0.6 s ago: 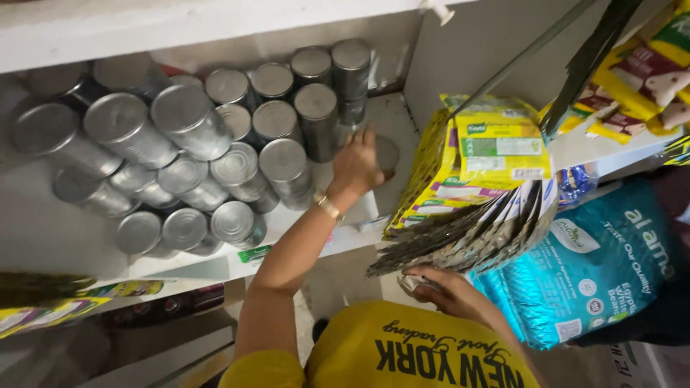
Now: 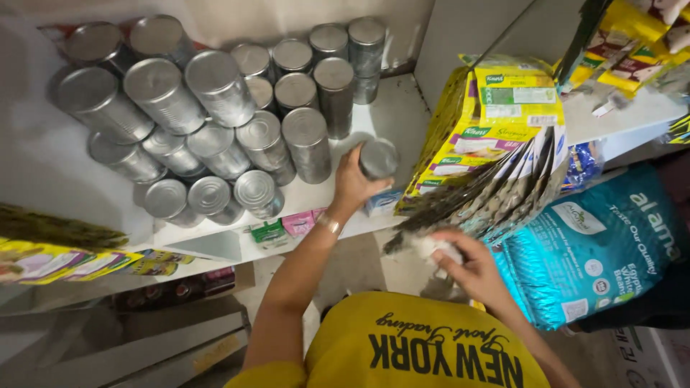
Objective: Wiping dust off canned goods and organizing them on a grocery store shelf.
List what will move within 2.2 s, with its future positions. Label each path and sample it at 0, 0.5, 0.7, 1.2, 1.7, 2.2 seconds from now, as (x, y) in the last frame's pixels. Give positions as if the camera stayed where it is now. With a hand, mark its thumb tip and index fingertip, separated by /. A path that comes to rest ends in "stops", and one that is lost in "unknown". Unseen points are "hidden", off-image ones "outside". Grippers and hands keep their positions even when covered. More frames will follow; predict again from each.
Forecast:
unlabeled silver tin can: (377, 161) (339, 216) (337, 232) (331, 225) (362, 227) (282, 258)
white wiping cloth: (431, 251) (368, 209) (343, 219) (382, 222) (369, 251) (365, 170)
left hand: (392, 180)/(365, 141) (356, 236)/(328, 194) (353, 247)/(326, 203) (349, 248)/(317, 208) (360, 231)/(355, 209) (308, 273)/(260, 242)
right hand: (434, 255)/(431, 238) (365, 222)/(354, 213) (352, 227)/(342, 218) (376, 218)/(363, 213) (380, 206)/(358, 204) (372, 171)/(374, 168)

